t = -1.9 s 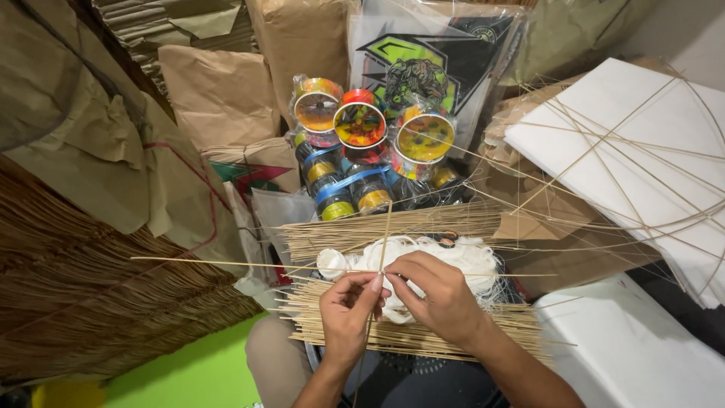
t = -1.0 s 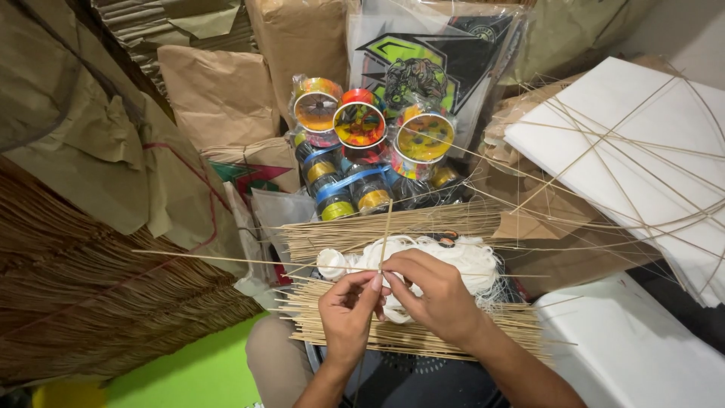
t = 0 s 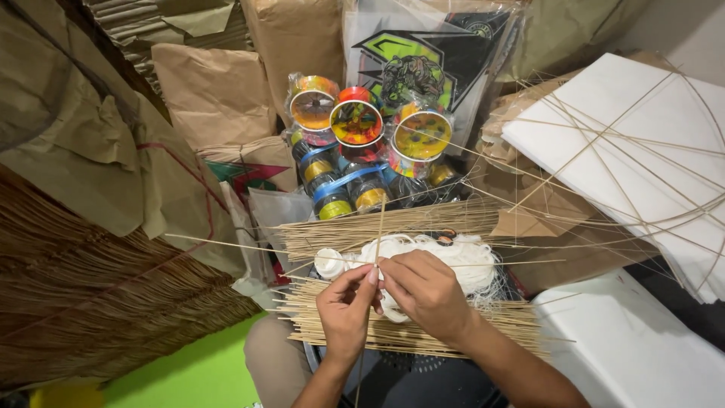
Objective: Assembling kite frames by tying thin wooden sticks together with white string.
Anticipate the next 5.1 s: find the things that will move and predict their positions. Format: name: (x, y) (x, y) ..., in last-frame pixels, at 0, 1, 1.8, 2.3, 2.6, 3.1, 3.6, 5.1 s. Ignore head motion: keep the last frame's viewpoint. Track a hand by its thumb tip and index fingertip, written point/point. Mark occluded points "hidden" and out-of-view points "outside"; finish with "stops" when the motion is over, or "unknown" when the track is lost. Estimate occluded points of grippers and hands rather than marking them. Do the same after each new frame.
crossed wooden sticks (kite frame): (376, 264) (381, 263) (380, 259) (386, 258) (389, 257) (391, 257) (390, 259) (384, 256)
left hand: (375, 276)/(378, 267) (378, 271)/(384, 270) (379, 265)/(384, 268) (385, 267)/(390, 263) (387, 266)/(392, 263) (388, 264)/(393, 263) (388, 267)/(393, 265) (383, 265)/(386, 261)
right hand: (381, 271)/(378, 267) (382, 268)/(385, 269) (387, 264)/(382, 260) (386, 261)/(392, 270) (390, 263)/(400, 275) (391, 263)/(400, 272) (397, 264)/(395, 261) (385, 262)/(382, 259)

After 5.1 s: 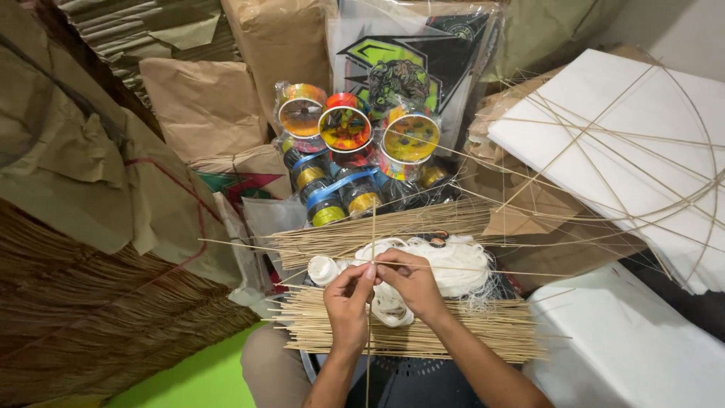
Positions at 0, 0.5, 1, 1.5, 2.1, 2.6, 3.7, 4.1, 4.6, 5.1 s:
crossed wooden sticks (kite frame): (373, 262) (376, 268) (376, 272) (373, 276) (365, 281) (367, 280) (367, 285) (375, 288) (369, 282) (344, 262)
left hand: (372, 271)/(375, 266) (375, 278)/(378, 279) (374, 281)/(377, 282) (371, 285)/(373, 283) (363, 288)/(366, 289) (365, 289)/(364, 287) (366, 292)/(366, 292) (374, 296)/(376, 295) (368, 288)/(369, 288) (344, 273)/(345, 273)
right hand: (374, 268)/(371, 264) (378, 272)/(381, 270) (373, 271)/(377, 270) (370, 269)/(376, 271) (368, 281)/(365, 285) (408, 255)/(406, 263) (396, 236)/(390, 212) (389, 238)/(389, 210) (381, 247)/(379, 234) (384, 277)/(377, 264)

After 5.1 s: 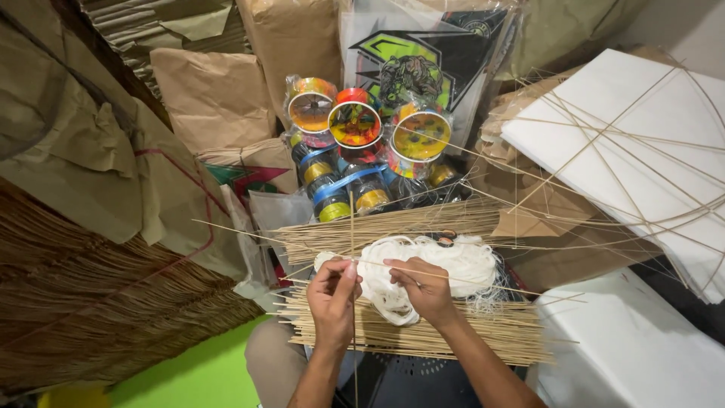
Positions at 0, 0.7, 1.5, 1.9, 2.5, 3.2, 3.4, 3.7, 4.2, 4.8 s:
crossed wooden sticks (kite frame): (353, 258) (379, 276) (382, 275) (376, 277) (369, 279) (378, 300) (375, 301) (374, 301) (385, 303) (390, 303)
left hand: (353, 269)/(355, 269) (377, 285)/(379, 282) (378, 283)/(382, 282) (372, 285)/(376, 282) (364, 285)/(367, 285) (374, 306)/(376, 307) (370, 305)/(370, 306) (369, 305)/(371, 306) (383, 311)/(384, 310) (389, 312)/(390, 310)
right hand: (393, 275)/(387, 261) (396, 254)/(387, 262) (380, 264)/(378, 270) (378, 272)/(377, 278) (389, 265)/(388, 272) (428, 284)/(426, 289) (428, 285)/(421, 289) (409, 275)/(396, 262) (412, 248)/(405, 217) (422, 227)/(416, 202)

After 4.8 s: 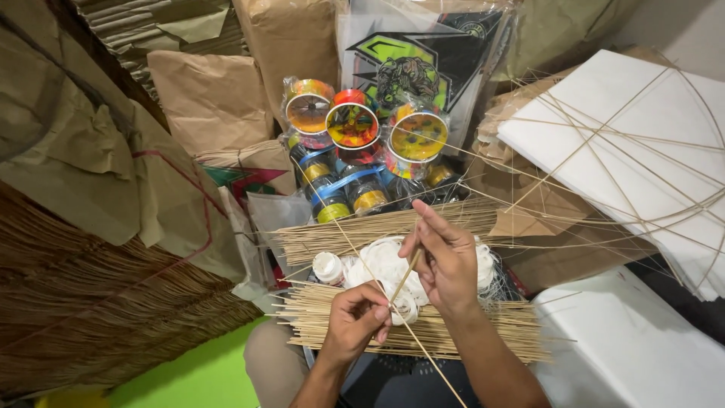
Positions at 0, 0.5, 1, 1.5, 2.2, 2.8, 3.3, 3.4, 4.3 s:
crossed wooden sticks (kite frame): (390, 303) (396, 302) (393, 296) (389, 285) (374, 278) (368, 279) (366, 281) (366, 282) (352, 278)
left hand: (389, 311)/(389, 310) (393, 311)/(395, 309) (391, 303)/(393, 304) (385, 290)/(389, 291) (371, 283)/(376, 283) (364, 286)/(369, 284) (362, 288)/(366, 288) (363, 289)/(366, 289) (347, 284)/(351, 284)
right hand: (421, 227)/(415, 202) (426, 219)/(419, 199) (428, 228)/(431, 206) (412, 243)/(415, 240) (394, 290)/(393, 278) (411, 271)/(409, 268) (421, 255)/(419, 248) (421, 254)/(419, 246) (401, 234)/(397, 232)

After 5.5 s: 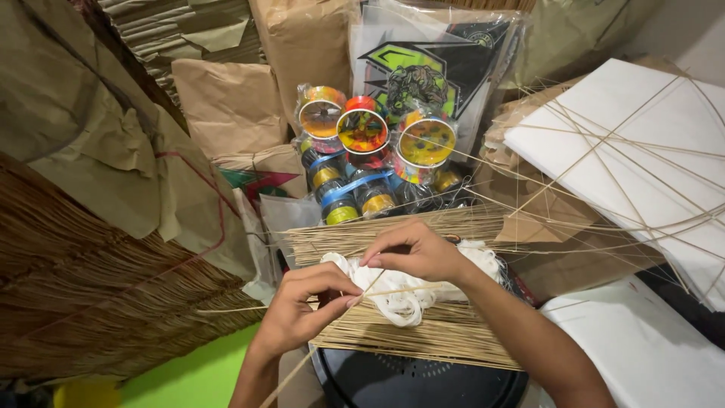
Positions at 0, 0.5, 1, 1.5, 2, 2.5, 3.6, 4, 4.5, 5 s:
crossed wooden sticks (kite frame): (362, 295) (359, 284) (348, 284) (358, 301) (362, 304) (348, 297) (350, 266) (333, 258) (335, 256) (341, 249)
left hand: (355, 298)/(361, 295) (354, 290)/(354, 284) (342, 288)/(342, 284) (355, 300)/(356, 302) (355, 307)/(354, 307) (342, 298)/(342, 296) (343, 267)/(349, 265) (327, 260)/(332, 264) (329, 261)/(333, 261) (337, 256)/(340, 256)
right hand: (368, 262)/(362, 264) (373, 249)/(368, 249) (384, 235)/(386, 231) (370, 178)/(377, 194) (372, 107)/(362, 114) (397, 199)/(387, 172) (355, 262)/(352, 260) (339, 248)/(381, 258) (341, 244)/(339, 251) (343, 242)/(342, 245)

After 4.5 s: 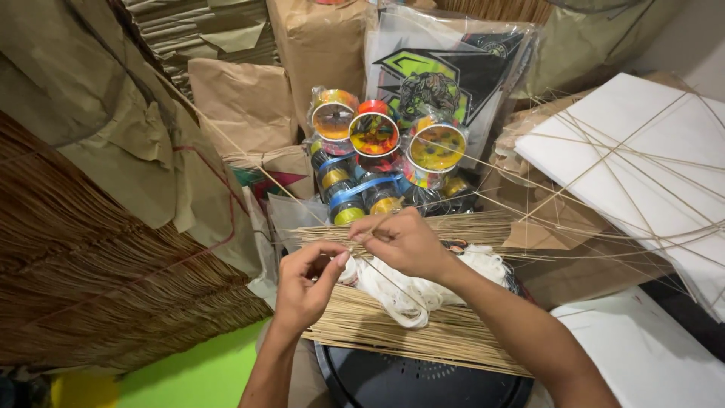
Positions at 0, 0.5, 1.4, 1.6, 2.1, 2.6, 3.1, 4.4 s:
crossed wooden sticks (kite frame): (350, 250) (355, 244) (360, 243) (360, 244) (360, 245) (359, 246) (357, 248) (384, 265)
left hand: (344, 255)/(348, 255) (351, 251)/(353, 251) (357, 249)/(359, 249) (358, 249)/(359, 249) (358, 249)/(360, 249) (356, 250)/(359, 250) (353, 253)/(356, 252) (382, 271)/(385, 270)
right hand: (357, 239)/(355, 245) (358, 237)/(357, 240) (365, 238)/(358, 236) (362, 246)/(355, 241) (366, 243)/(352, 237) (360, 245)/(371, 261) (380, 231)/(374, 226) (425, 315)/(410, 299)

